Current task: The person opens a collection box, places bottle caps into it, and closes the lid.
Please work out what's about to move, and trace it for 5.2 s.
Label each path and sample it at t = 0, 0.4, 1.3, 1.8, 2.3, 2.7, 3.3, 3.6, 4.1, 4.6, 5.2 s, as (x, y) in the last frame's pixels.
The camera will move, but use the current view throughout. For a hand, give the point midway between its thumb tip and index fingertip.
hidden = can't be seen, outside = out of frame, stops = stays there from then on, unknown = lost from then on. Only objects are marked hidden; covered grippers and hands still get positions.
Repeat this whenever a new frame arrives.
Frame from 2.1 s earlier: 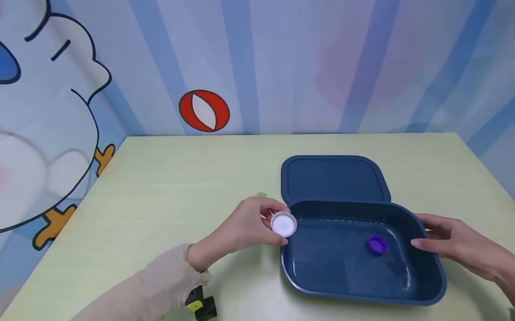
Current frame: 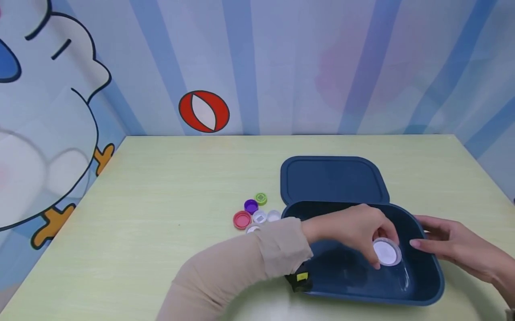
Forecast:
large white bottle cap with gray rim: (386, 252) (396, 262) (392, 283) stops
left hand: (378, 249) (387, 258) (381, 279) (379, 281) (383, 280) (385, 276) (379, 261) (371, 256) (354, 243) (333, 224) (294, 207)

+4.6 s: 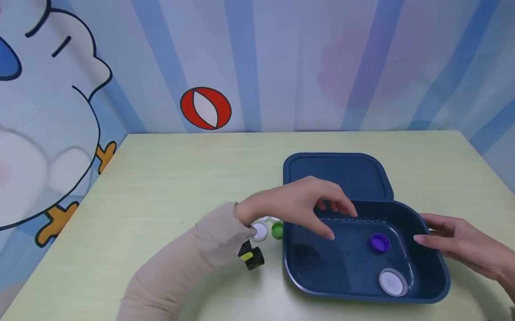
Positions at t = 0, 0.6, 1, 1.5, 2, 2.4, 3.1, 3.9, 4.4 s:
pink bottle cap: (245, 217) (245, 217) (245, 217) (245, 217) (245, 217) (245, 217) (244, 215) (257, 203) (275, 202)
left hand: (337, 222) (298, 205) (271, 195) (249, 199) (244, 212) (246, 214) (247, 213) (260, 201) (276, 201)

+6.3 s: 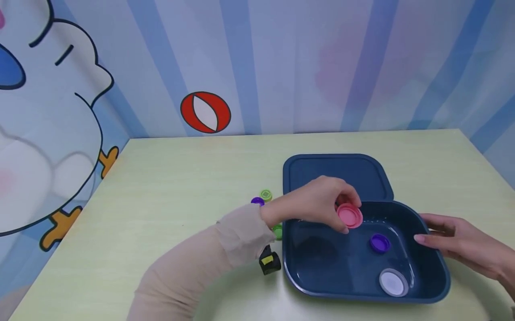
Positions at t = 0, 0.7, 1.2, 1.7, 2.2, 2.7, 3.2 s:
pink bottle cap: (349, 216) (365, 230) (361, 243) (359, 240) (366, 238) stops
left hand: (345, 215) (360, 229) (355, 241) (353, 238) (362, 234) (368, 230) (335, 216)

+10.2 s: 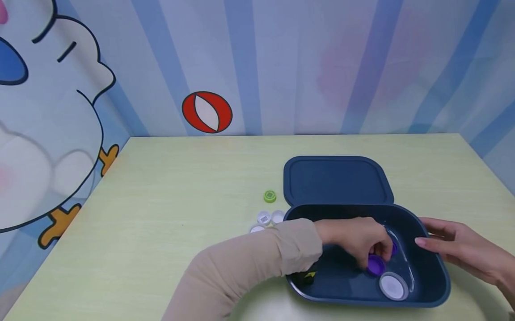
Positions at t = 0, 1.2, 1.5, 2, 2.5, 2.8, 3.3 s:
left hand: (367, 258) (328, 201) (295, 189) (271, 185) (269, 190) (271, 192) (271, 195)

